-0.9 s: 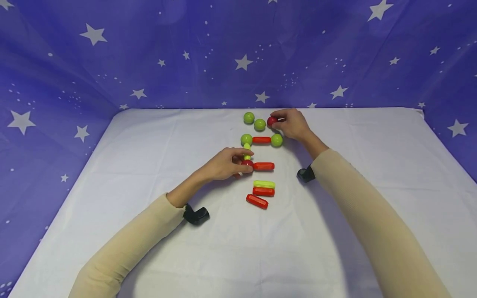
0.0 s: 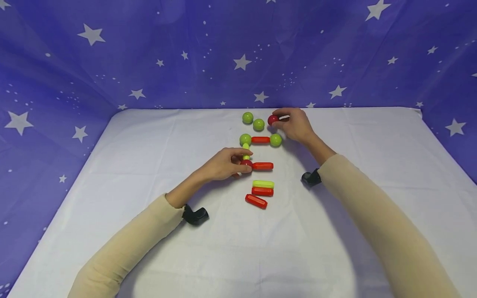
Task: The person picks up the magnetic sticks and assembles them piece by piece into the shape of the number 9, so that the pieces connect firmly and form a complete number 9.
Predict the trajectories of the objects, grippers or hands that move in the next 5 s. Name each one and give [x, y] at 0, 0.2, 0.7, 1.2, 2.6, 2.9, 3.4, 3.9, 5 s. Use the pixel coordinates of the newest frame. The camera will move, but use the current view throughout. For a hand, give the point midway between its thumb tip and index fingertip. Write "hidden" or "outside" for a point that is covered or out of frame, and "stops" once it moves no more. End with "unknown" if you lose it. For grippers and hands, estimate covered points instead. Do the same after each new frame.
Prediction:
red magnetic ball: [274, 121] [275, 123] [277, 133] [280, 149] [280, 167] stops
right hand: [272, 119] [273, 122] [275, 133] [278, 150] [278, 169] [278, 169] [278, 169] [275, 168] [266, 185]

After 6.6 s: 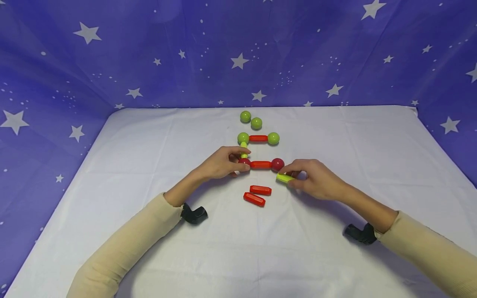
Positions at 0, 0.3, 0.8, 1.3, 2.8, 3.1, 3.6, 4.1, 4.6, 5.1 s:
yellow-green magnetic stick: [285, 179] [287, 166] [286, 156] [283, 148] [275, 149] stops
right hand: [284, 180] [285, 166] [284, 155] [281, 147] [274, 146] [274, 147] [274, 148] [274, 148] [279, 151] [276, 163]

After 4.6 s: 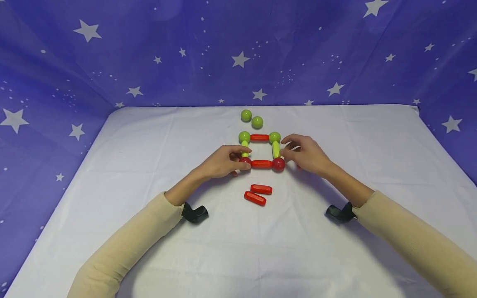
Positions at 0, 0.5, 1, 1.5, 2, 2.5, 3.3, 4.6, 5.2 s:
red magnetic stick: [261, 190] [261, 190] [261, 190] [261, 190] [261, 190] [276, 191] [280, 191] [283, 188] [282, 182]
right hand: [280, 150] [277, 162] [263, 186] [260, 189] [261, 189] [276, 190] [276, 191] [278, 186] [276, 181]

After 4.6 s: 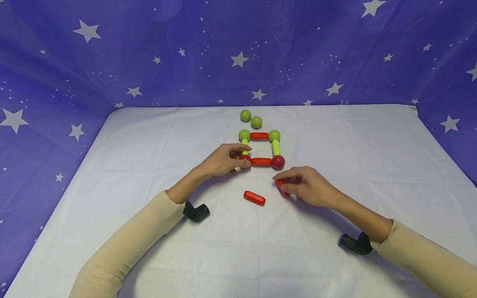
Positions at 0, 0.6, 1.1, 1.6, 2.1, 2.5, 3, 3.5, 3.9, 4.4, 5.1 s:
red magnetic stick: [282, 187] [281, 182] [280, 179] stops
right hand: [277, 186] [275, 181] [275, 177] [275, 176] [275, 176] [275, 177] [278, 158] [260, 121] [253, 119] stops

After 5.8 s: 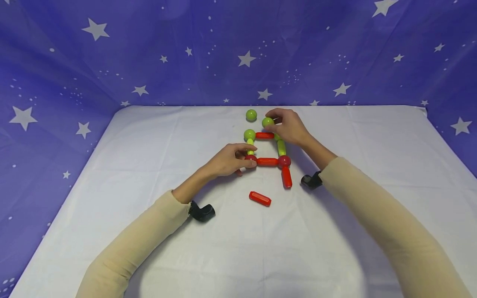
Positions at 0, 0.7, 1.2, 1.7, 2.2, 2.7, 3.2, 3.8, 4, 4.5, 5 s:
green magnetic ball: [268, 123] [273, 132] [285, 155] [289, 174] [291, 193] stops
left hand: [255, 157] [255, 157] [255, 157] [255, 157] [255, 157] [255, 158] [255, 158] [255, 157] [255, 157] [254, 158] [261, 194]
right hand: [265, 122] [270, 132] [281, 155] [284, 175] [287, 195] stops

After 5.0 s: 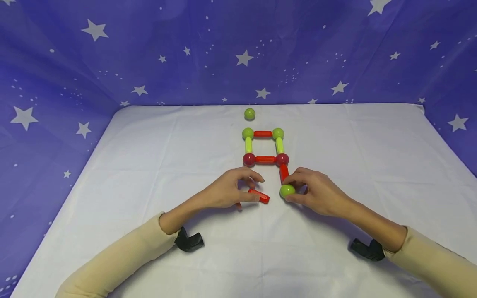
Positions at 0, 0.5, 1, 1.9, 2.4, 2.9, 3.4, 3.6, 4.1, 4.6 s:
red magnetic stick: [259, 196] [258, 194] [258, 193] [270, 191] stops
left hand: [260, 191] [259, 196] [259, 193] [270, 194] [269, 195] [269, 194] [254, 131] [246, 109] [251, 107] [252, 111]

